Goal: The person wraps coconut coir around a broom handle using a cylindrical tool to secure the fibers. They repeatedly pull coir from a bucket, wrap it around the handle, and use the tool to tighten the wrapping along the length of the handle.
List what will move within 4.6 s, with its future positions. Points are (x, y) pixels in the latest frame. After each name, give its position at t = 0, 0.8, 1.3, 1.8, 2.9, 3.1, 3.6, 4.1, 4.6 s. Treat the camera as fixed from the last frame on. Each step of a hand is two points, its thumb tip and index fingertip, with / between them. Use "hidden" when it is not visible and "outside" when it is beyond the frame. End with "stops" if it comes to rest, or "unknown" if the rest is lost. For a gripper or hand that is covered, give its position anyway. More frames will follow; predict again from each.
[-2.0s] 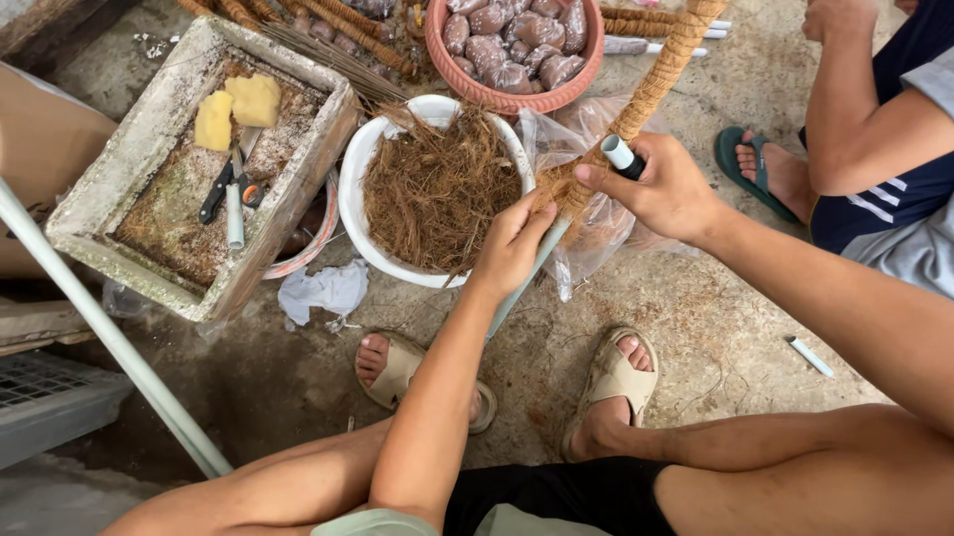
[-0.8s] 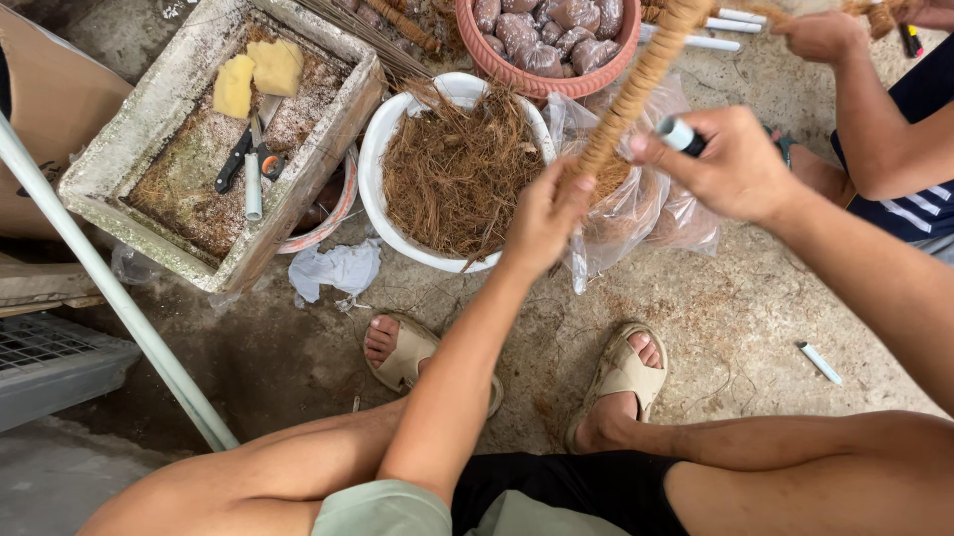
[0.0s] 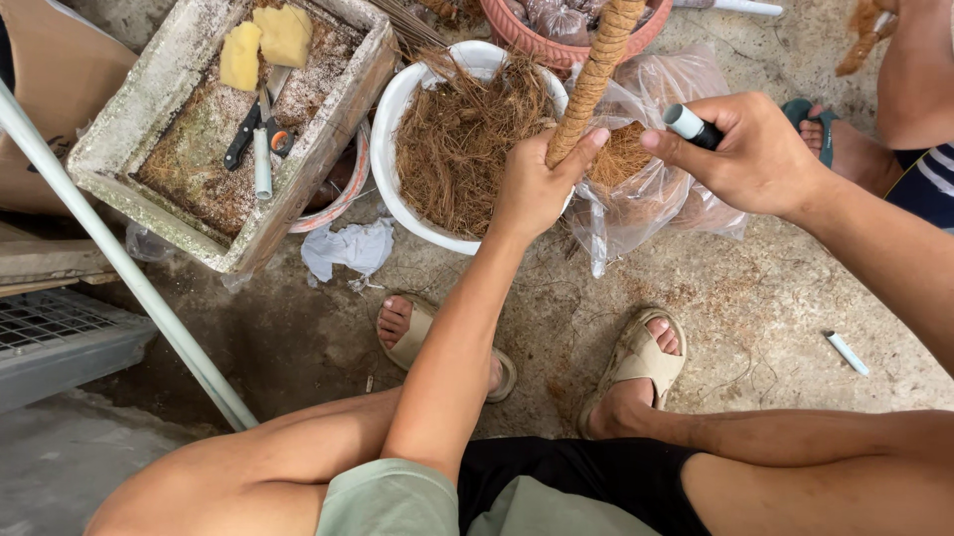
coir-wrapped pole: (571, 127) (698, 164) (749, 329) (877, 75) (633, 87) (620, 79) (612, 95) (830, 81) (768, 266)
short pipe spool with black thread: (695, 128) (625, 263) (766, 187) outside (763, 102) (734, 107) (722, 155) (631, 177) (769, 82)
left hand: (604, 138)/(597, 159) (677, 192)/(660, 191) (718, 324)/(712, 300) (905, 101)/(844, 117) (653, 117)/(640, 136) (646, 102)/(637, 123) (632, 106)/(623, 135) (776, 155)/(732, 118) (722, 239)/(713, 235)
right hand: (646, 145)/(696, 169) (695, 229)/(684, 232) (726, 238)/(756, 239) (885, 83)/(884, 111) (721, 112)/(731, 138) (705, 113)/(729, 146) (666, 179)/(702, 193) (694, 183)/(680, 133) (725, 120)/(785, 136)

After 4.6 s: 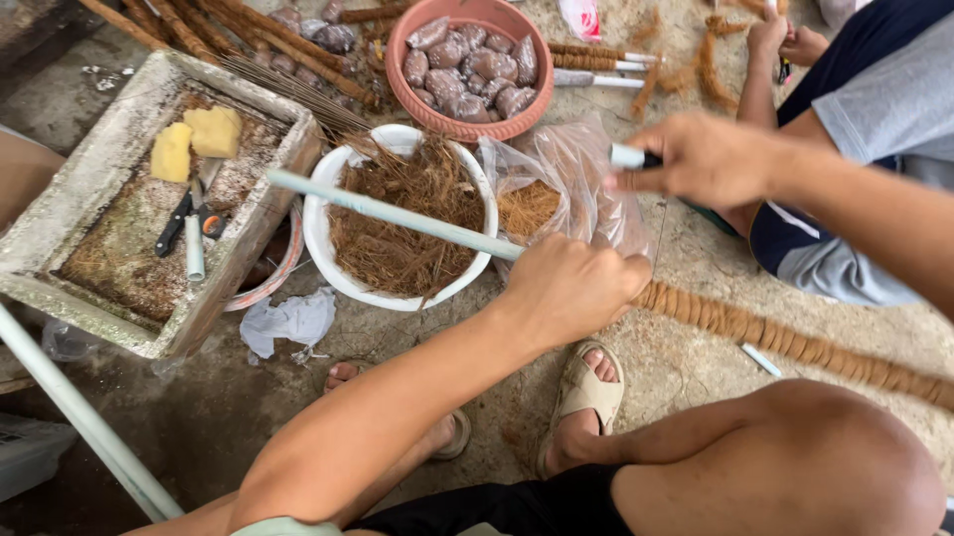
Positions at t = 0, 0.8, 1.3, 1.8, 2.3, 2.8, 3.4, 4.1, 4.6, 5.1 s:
coir-wrapped pole: (663, 299) (616, 15) (657, 64) (533, 172) (527, 180) (562, 162) (494, 265) (260, 170) (101, 203) (136, 234)
short pipe spool with black thread: (638, 156) (789, 34) (872, 60) (623, 200) (633, 196) (564, 294) (384, 187) (268, 91) (127, 140) (168, 212)
left hand: (626, 281)/(618, 278) (648, 41)/(620, 81) (703, 89)/(672, 130) (551, 203)/(549, 222) (551, 195)/(544, 223) (570, 191)/(562, 212) (453, 284)/(433, 288) (269, 208)/(265, 218) (162, 219)/(181, 248) (182, 242)/(204, 276)
right hand: (611, 186)/(660, 195) (748, 35)/(717, 68) (834, 58)/(793, 106) (601, 208)/(617, 225) (603, 204)/(621, 228) (584, 296)/(564, 276) (371, 220)/(389, 201) (233, 121)/(251, 130) (68, 148)/(111, 175) (132, 219)/(176, 249)

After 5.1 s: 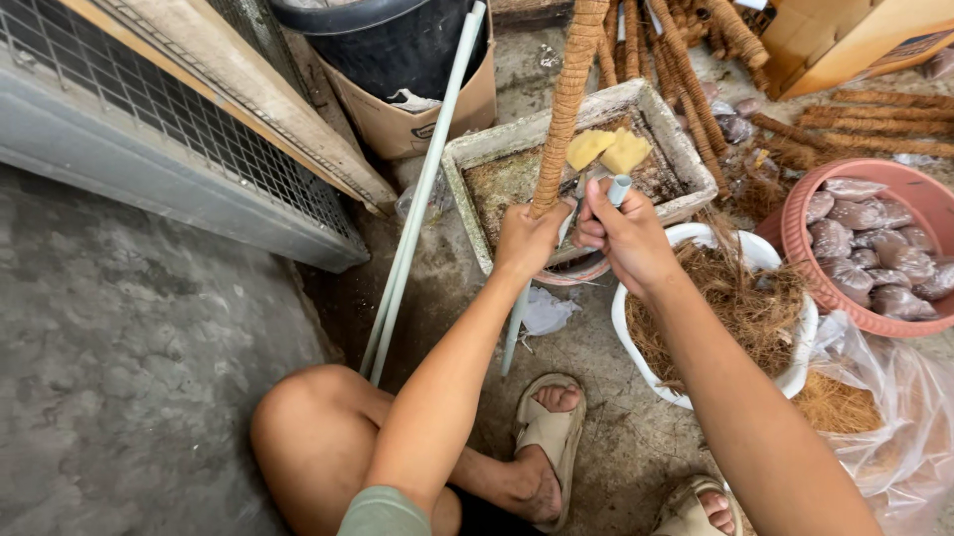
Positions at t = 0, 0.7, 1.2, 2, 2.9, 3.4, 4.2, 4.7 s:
coir-wrapped pole: (549, 182) (636, 181) (696, 320) (691, 183) (606, 185) (601, 185) (713, 258) (682, 354)
short pipe spool with black thread: (616, 197) (603, 280) (707, 215) (698, 171) (669, 216) (678, 229) (698, 239) (713, 226)
left hand: (567, 207)/(556, 237) (632, 200)/(617, 212) (663, 308)/(648, 307) (682, 197)/(658, 203) (617, 209)/(607, 229) (617, 197)/(605, 226) (676, 257)/(667, 255) (644, 323)/(640, 317)
right hand: (593, 186)/(592, 220) (577, 288)/(601, 288) (674, 236)/(701, 233) (677, 169)/(671, 187) (652, 201)/(637, 209) (655, 215)/(652, 253) (686, 248)/(718, 246) (675, 239)/(695, 265)

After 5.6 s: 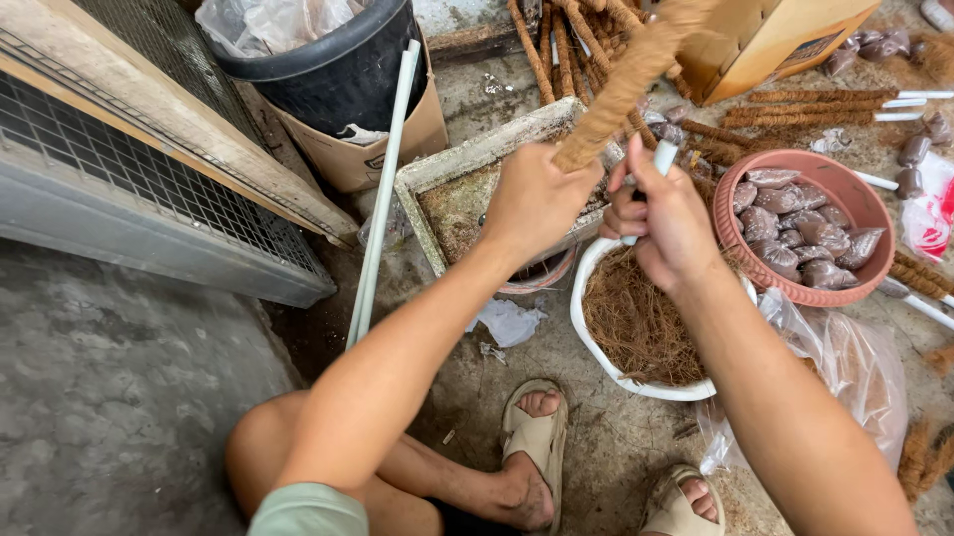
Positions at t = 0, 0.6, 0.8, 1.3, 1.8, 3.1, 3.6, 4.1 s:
coir-wrapped pole: (586, 141) (539, 202) (538, 204) (543, 226) (520, 199) (681, 234) (692, 379) (652, 282)
short pipe spool with black thread: (657, 167) (604, 234) (609, 227) (630, 244) (621, 234) (598, 286) (693, 252) (685, 220)
left hand: (596, 165)/(581, 191) (555, 224)/(542, 251) (553, 222)/(547, 252) (551, 242)/(547, 249) (541, 206)/(549, 234) (640, 241)/(632, 248) (649, 359)/(639, 353) (608, 269)/(604, 267)
right hand: (643, 142)/(624, 188) (585, 217)/(585, 247) (587, 207)/(581, 236) (617, 217)/(608, 246) (601, 217)/(585, 236) (595, 300)/(614, 292) (657, 266)/(714, 286) (659, 217)/(673, 249)

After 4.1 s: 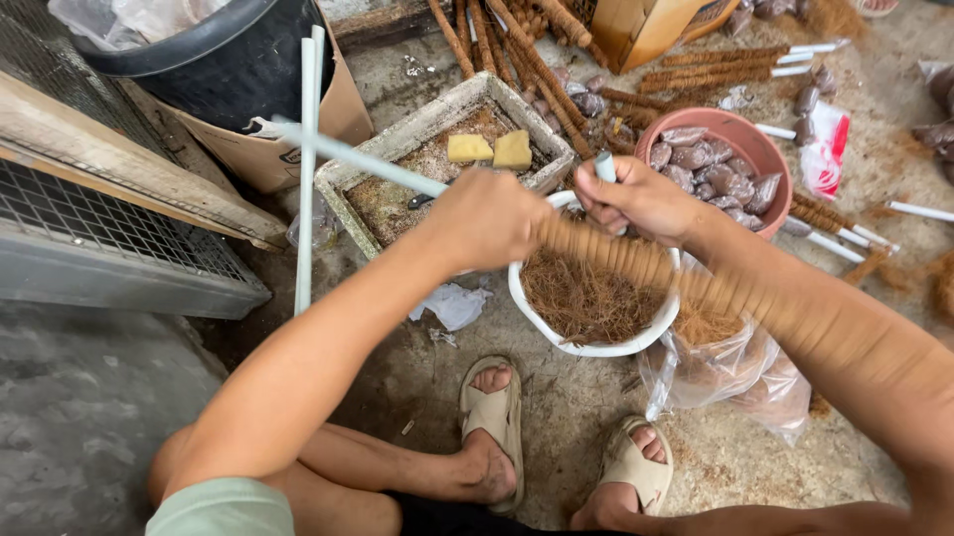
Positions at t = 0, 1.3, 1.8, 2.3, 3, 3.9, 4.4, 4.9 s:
coir-wrapped pole: (581, 243) (489, 179) (501, 182) (500, 176) (497, 160) (497, 165) (512, 173) (497, 164)
short pipe spool with black thread: (607, 176) (544, 167) (554, 161) (544, 191) (542, 203) (569, 163) (584, 164) (578, 172)
left hand: (538, 235)/(534, 233) (460, 182)/(496, 214) (522, 191)/(518, 206) (514, 190)/(511, 181) (513, 166)/(503, 140) (528, 173)/(511, 150) (544, 191)/(540, 163) (532, 172)/(525, 195)
right hand: (581, 175)/(599, 207) (520, 153)/(526, 185) (531, 152)/(535, 180) (506, 199)/(517, 190) (509, 205)/(516, 211) (542, 160)/(546, 178) (561, 161)/(561, 179) (553, 172)/(547, 182)

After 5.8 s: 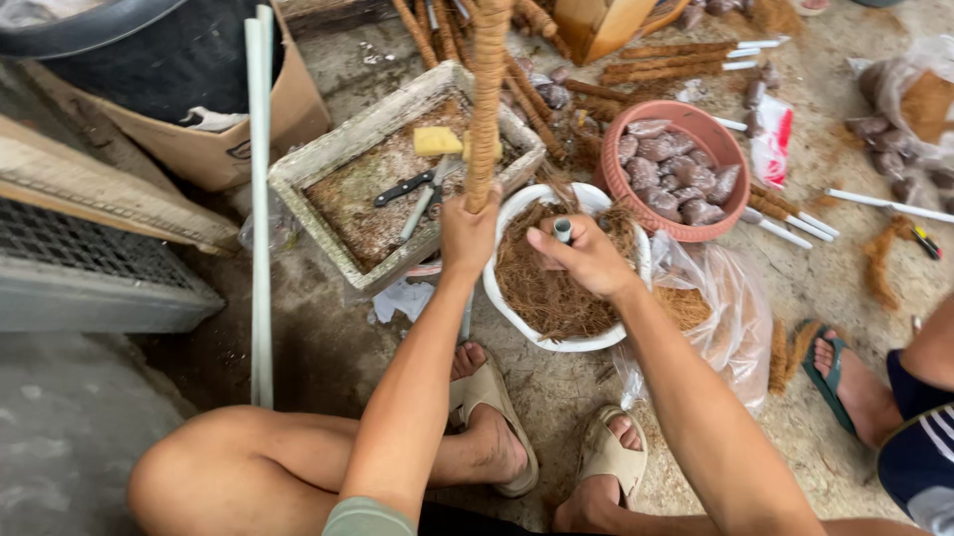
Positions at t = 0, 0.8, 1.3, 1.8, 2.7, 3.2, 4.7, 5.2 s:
coir-wrapped pole: (480, 179) (627, 321) (597, 349) (592, 112) (467, 192) (456, 193) (579, 251) (583, 341)
short pipe spool with black thread: (563, 234) (602, 231) (592, 259) (621, 138) (527, 219) (536, 214) (543, 209) (577, 218)
left hand: (500, 185)/(498, 218) (588, 311)/(576, 315) (559, 296)/(552, 300) (567, 142)/(549, 147) (479, 207)/(474, 224) (475, 207)/(470, 236) (557, 244)/(550, 251) (542, 317)/(540, 306)
right hand: (531, 234)/(559, 258) (584, 247)/(599, 229) (570, 274)/(589, 295) (589, 120)/(590, 148) (503, 209)/(516, 244) (508, 215)/(526, 246) (529, 227)/(551, 214) (544, 240)/(592, 256)

